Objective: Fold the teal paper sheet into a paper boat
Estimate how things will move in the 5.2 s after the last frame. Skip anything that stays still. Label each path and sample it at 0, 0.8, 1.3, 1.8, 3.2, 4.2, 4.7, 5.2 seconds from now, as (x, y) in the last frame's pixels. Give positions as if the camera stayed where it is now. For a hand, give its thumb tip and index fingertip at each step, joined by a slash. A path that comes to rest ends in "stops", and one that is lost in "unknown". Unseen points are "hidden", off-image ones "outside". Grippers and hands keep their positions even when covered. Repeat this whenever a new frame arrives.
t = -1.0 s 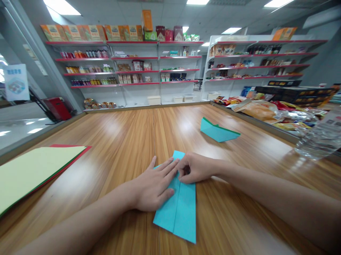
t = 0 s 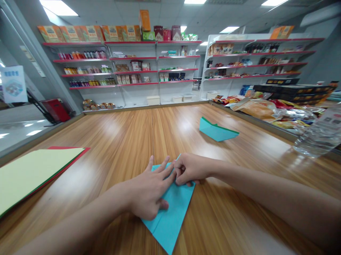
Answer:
teal folded paper sheet: (169, 188) (170, 187) (170, 188) (170, 187) (166, 163) (168, 168) (165, 168) (164, 151)
left hand: (164, 208)/(184, 174) (159, 210)/(179, 180) (161, 212)/(179, 181) (161, 208)/(178, 180) (165, 170)/(166, 167) (161, 166)/(162, 171) (152, 168)/(151, 173) (155, 162)/(153, 170)
right hand: (181, 184)/(184, 185) (183, 179)/(186, 177) (187, 169)/(190, 168) (190, 162)/(193, 161) (174, 155)/(177, 166) (171, 163)/(169, 161) (174, 155)/(175, 159) (162, 154)/(168, 168)

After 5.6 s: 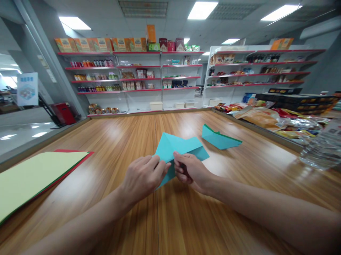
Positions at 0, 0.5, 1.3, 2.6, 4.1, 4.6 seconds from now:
teal folded paper sheet: (172, 152) (173, 145) (165, 146) (161, 146) (162, 148) (166, 149)
left hand: (166, 168)/(159, 175) (168, 158)/(166, 173) (168, 156)/(167, 164) (166, 159)/(163, 165) (164, 158)/(163, 164) (168, 159)/(167, 166)
right hand: (174, 151)/(180, 166) (174, 157)/(174, 172) (171, 159)/(176, 166) (176, 157)/(182, 159) (173, 159)/(178, 162) (168, 166)/(169, 169)

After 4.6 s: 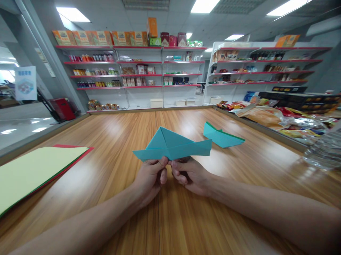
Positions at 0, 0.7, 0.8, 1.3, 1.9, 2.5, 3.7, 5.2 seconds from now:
teal folded paper sheet: (168, 146) (166, 146) (166, 146) (151, 139) (185, 142) (177, 196) (170, 182) (177, 173)
left hand: (170, 157)/(169, 164) (168, 156)/(167, 163) (167, 156)/(166, 163) (154, 148)/(152, 153) (176, 177)/(195, 186) (172, 180)/(171, 186) (168, 167)/(164, 173) (162, 159)/(159, 165)
right hand: (170, 164)/(171, 166) (175, 160)/(179, 163) (176, 160)/(181, 163) (188, 146)/(187, 145) (193, 139)/(197, 150) (174, 182)/(180, 186) (172, 171)/(173, 171) (173, 161)/(178, 165)

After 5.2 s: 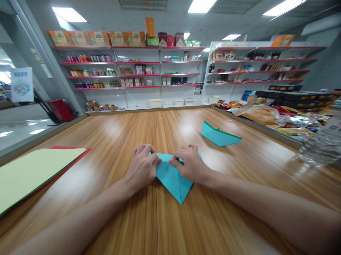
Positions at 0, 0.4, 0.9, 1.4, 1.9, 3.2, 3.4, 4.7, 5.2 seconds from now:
teal folded paper sheet: (175, 171) (171, 173) (169, 175) (168, 175) (169, 174) (171, 187) stops
left hand: (159, 158)/(157, 164) (161, 163)/(167, 155) (181, 191)/(173, 167) (183, 190)/(176, 167) (183, 191)/(173, 166) (170, 174)/(176, 176) (170, 175)/(176, 177) (175, 215)/(176, 161) (168, 215)/(174, 161)
right hand: (171, 160)/(175, 164) (174, 162)/(177, 165) (173, 166)/(177, 170) (175, 166)/(179, 168) (186, 161)/(191, 163) (176, 168)/(175, 167) (177, 167)/(176, 166) (173, 183)/(171, 167) (175, 202)/(166, 166)

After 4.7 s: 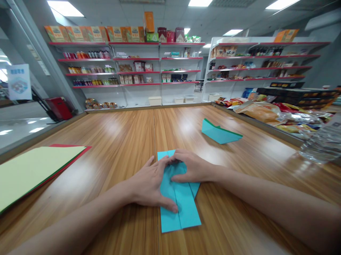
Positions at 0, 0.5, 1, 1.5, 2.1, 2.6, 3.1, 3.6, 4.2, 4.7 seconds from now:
teal folded paper sheet: (176, 184) (174, 184) (172, 181) (174, 177) (176, 177) (172, 177) (170, 175) (162, 161) (161, 144) (164, 139)
left hand: (175, 213)/(176, 159) (168, 213)/(174, 159) (165, 210)/(172, 156) (159, 171)/(166, 160) (163, 165)/(163, 171) (159, 162)/(161, 168) (163, 161)/(162, 169) (154, 150)/(154, 151) (167, 161)/(137, 134) unknown
right hand: (174, 181)/(171, 165) (176, 200)/(167, 164) (182, 228)/(162, 160) (173, 183)/(178, 166) (172, 165)/(178, 168) (176, 163)/(173, 167) (176, 162)/(176, 166) (182, 153)/(179, 154) (184, 146)/(180, 147) (185, 144)/(181, 144)

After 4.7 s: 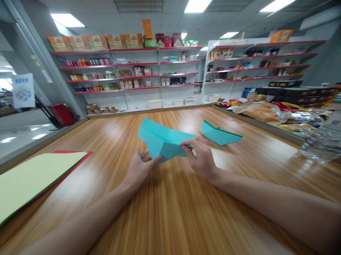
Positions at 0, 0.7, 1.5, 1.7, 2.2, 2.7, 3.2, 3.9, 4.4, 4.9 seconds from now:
teal folded paper sheet: (164, 142) (159, 144) (162, 144) (162, 145) (163, 143) (161, 142) (162, 138) (159, 145) (148, 167) (152, 164)
right hand: (184, 146)/(181, 147) (182, 144)/(180, 153) (180, 146)/(182, 154) (176, 154)/(179, 161) (177, 153)/(180, 161) (181, 149)/(185, 157) (182, 145)/(179, 153) (178, 152)/(173, 150) (172, 172)/(162, 165) (176, 170)/(164, 159)

